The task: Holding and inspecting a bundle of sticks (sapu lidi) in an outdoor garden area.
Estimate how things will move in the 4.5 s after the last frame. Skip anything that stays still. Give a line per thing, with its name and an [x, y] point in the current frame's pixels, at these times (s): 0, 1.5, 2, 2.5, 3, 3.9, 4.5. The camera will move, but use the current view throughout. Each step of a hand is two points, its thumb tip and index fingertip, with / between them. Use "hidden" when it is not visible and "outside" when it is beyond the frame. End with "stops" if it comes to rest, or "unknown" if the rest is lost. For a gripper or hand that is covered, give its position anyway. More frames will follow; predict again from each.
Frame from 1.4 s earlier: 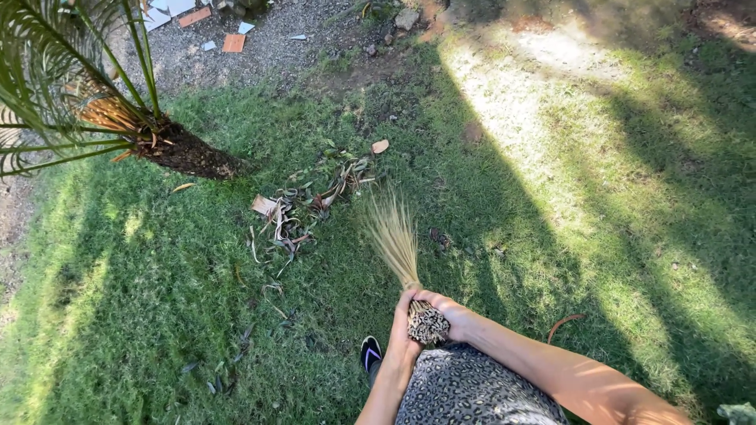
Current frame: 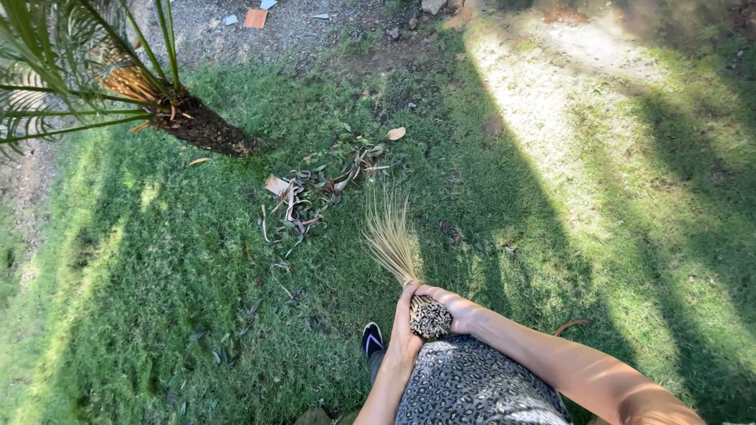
stick broom (sapu lidi): [402, 267] [409, 251] [407, 247] [397, 251] [410, 258] [416, 266] [392, 260]

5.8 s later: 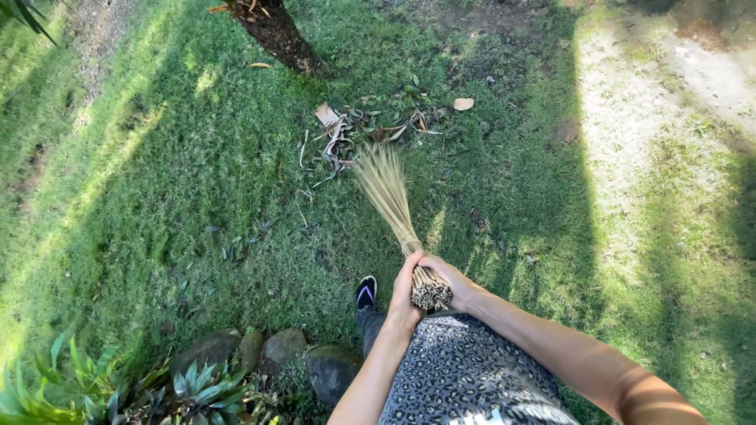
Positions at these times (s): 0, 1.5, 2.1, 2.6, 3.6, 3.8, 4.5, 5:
stick broom (sapu lidi): [402, 229] [464, 233] [487, 231] [531, 229] [581, 243] [568, 237] [611, 223] [591, 226]
left hand: [415, 252]/[426, 255] [471, 250]/[475, 257] [483, 256]/[487, 265] [526, 251]/[529, 260] [559, 256]/[562, 267] [561, 257]/[562, 262] [583, 247]/[586, 258] [580, 245]/[581, 255]
right hand: [422, 259]/[415, 261] [470, 259]/[457, 264] [486, 263]/[475, 258] [526, 257]/[510, 257] [557, 263]/[542, 258] [562, 264]/[546, 259] [590, 258]/[574, 252] [576, 252]/[556, 247]

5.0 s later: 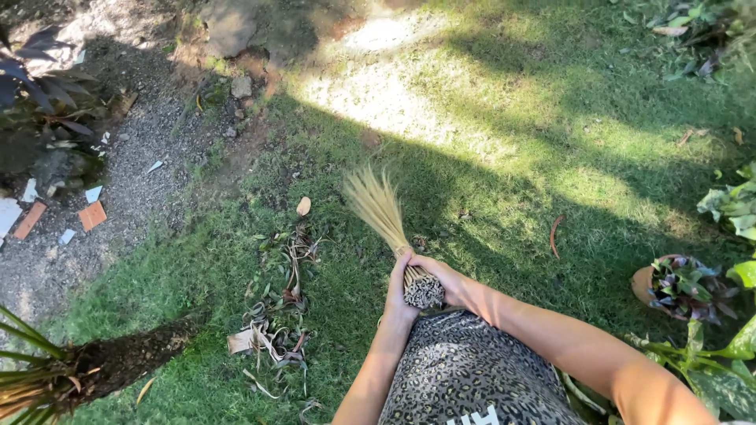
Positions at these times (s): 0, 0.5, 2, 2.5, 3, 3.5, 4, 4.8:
stick broom (sapu lidi): [395, 238] [384, 251] [387, 268] [389, 264] [390, 259] [384, 251] [377, 257] [390, 264]
left hand: [405, 253]/[415, 256] [402, 269]/[410, 269] [396, 285]/[407, 286] [394, 281]/[408, 281] stops
right hand: [409, 260]/[399, 271] [407, 274]/[399, 282] [401, 291]/[393, 301] [399, 288]/[394, 294] [400, 290]/[394, 299] [398, 284]/[392, 287] [399, 285]/[392, 285] [396, 288]/[391, 296]

